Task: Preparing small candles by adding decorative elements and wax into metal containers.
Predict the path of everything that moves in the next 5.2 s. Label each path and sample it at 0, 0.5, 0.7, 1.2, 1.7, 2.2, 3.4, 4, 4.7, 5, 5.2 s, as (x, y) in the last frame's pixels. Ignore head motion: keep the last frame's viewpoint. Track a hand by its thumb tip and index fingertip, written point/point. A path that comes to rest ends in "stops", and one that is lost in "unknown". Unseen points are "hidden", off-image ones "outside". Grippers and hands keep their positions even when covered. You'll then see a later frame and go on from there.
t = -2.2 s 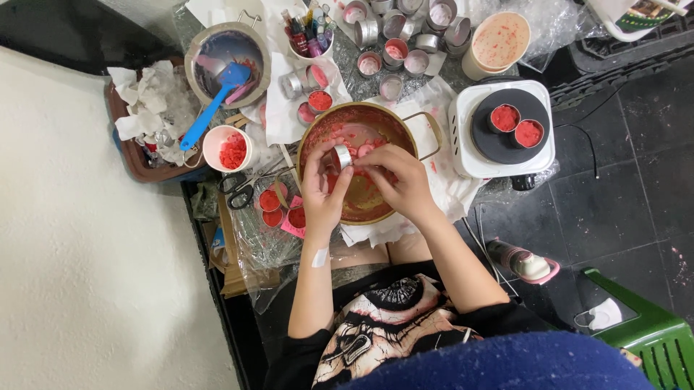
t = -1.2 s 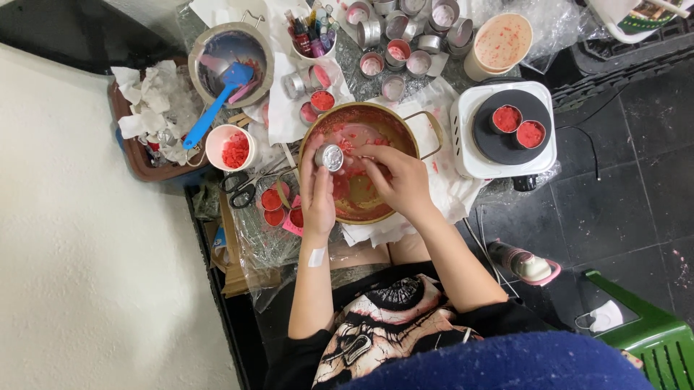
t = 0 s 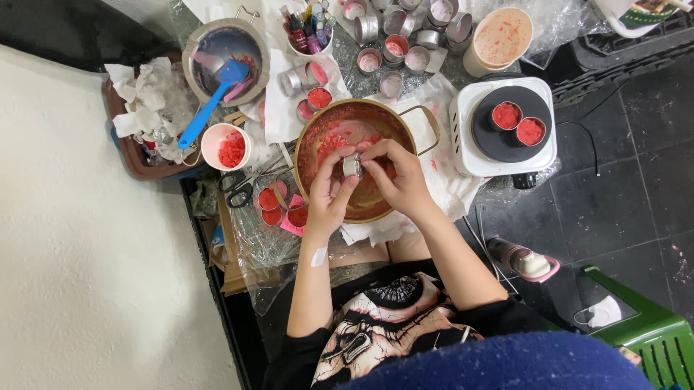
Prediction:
small metal tin with red wax: (351, 165) (347, 163) (347, 163) (351, 166) (346, 161) (333, 164) hidden hidden (267, 205) stops
small metal tin with pink wax: (306, 109) (306, 109) (306, 109) (306, 109) (306, 109) (306, 109) hidden (292, 112) (341, 153) (339, 160) (344, 162)
left hand: (357, 177)/(352, 148) (339, 168)/(347, 138) (340, 167)/(348, 139) (347, 172)/(350, 144) (353, 171)/(344, 143) (336, 172)/(330, 148) (305, 130)/(306, 102) (307, 125)/(289, 96) (319, 147)/(348, 141) (317, 152)/(344, 152) (324, 151)/(352, 153)
right hand: (366, 163)/(369, 158) (368, 162)/(369, 156) (362, 169)/(362, 162) (366, 163)/(365, 155) (364, 170)/(360, 163) (373, 156)/(362, 145) (379, 172)/(363, 156) (376, 168)/(362, 153) (365, 173)/(365, 163) (363, 175)/(363, 165) (359, 179)/(357, 170)

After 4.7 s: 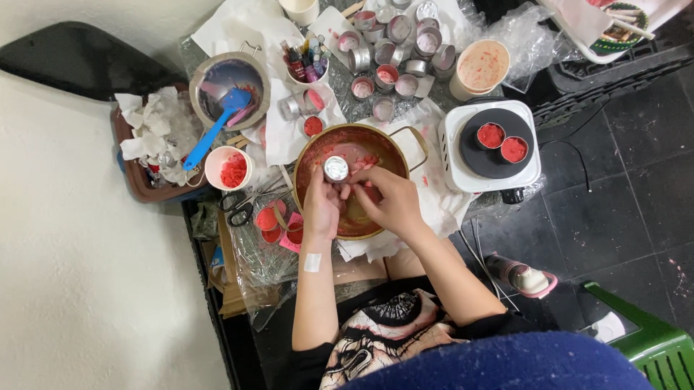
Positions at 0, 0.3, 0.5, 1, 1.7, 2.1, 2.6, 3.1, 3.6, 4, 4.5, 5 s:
small metal tin with pink wax: (335, 169) (334, 177) (338, 178) (346, 174) (338, 174) (341, 174) (343, 173) (343, 175) (338, 177) (342, 184) stops
left hand: (315, 165)/(342, 158) (313, 170)/(339, 169) (320, 168)/(346, 170) (330, 170)/(353, 164) (320, 171)/(342, 163) (323, 171)/(343, 164) (325, 170)/(347, 163) (325, 169)/(347, 162) (346, 194)/(329, 177) (355, 194)/(340, 168) (357, 205)/(345, 173) (356, 201)/(345, 167)
right hand: (357, 187)/(356, 177) (356, 189)/(355, 180) (351, 192)/(349, 184) (354, 188)/(351, 182) (358, 190)/(351, 184) (357, 190)/(352, 183) (356, 187)/(356, 183) (353, 184)/(352, 179) (369, 180)/(364, 168) (361, 183)/(360, 175) (364, 184)/(360, 176) (374, 180)/(365, 166)

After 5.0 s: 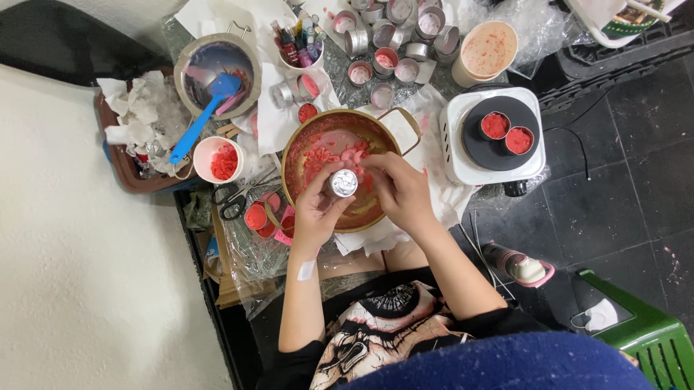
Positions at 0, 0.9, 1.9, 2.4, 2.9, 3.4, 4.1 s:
left hand: (355, 197)/(344, 162) (357, 200)/(344, 163) (355, 190)/(336, 152) (347, 190)/(335, 162) (355, 194)/(345, 159) (348, 190)/(337, 162) (348, 197)/(342, 176)
right hand: (374, 175)/(365, 161) (368, 181)/(366, 171) (362, 180)/(367, 169) (361, 181)/(363, 162) (359, 191)/(353, 158) (358, 185)/(360, 177) (367, 181)/(366, 169)

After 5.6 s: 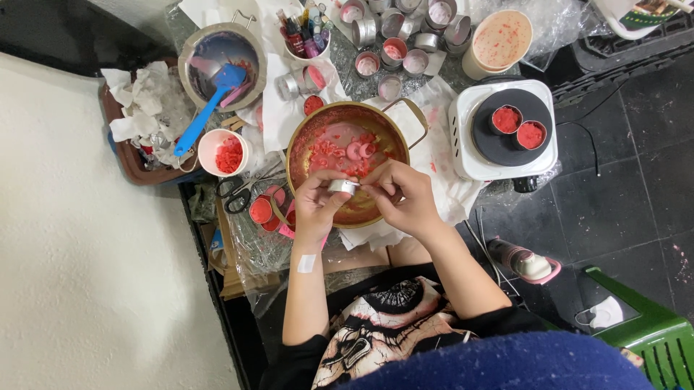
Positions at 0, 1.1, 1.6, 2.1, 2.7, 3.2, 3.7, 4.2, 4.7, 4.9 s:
thin metal pick: (354, 183) (360, 170) (363, 179) (352, 184) (347, 190) (350, 184) (351, 188) (365, 175) (369, 186) (367, 186)
right hand: (371, 187)/(396, 191) (366, 173)/(373, 167) (377, 181)/(375, 174) (362, 187)/(359, 180) (356, 189)/(353, 184) (362, 185)/(358, 178) (363, 191)/(359, 186) (374, 177)/(376, 171) (370, 186)/(366, 174) (373, 179)/(372, 159)

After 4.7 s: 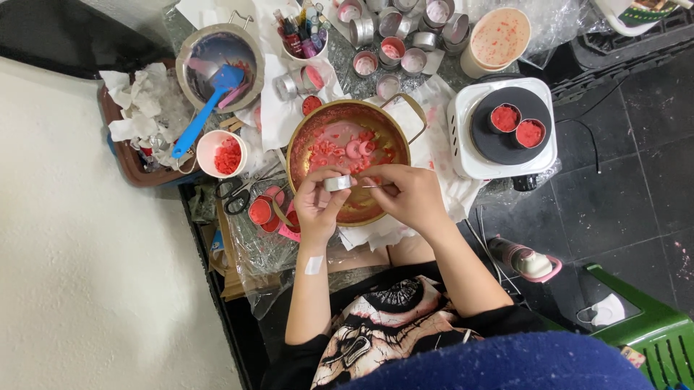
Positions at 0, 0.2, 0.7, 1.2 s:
left hand: (348, 191)/(337, 175) (353, 191)/(341, 174) (359, 192)/(352, 177) (344, 186)/(333, 167)
right hand: (369, 185)/(366, 174) (372, 179)/(371, 159) (369, 186)/(364, 179) (375, 166)/(375, 159)

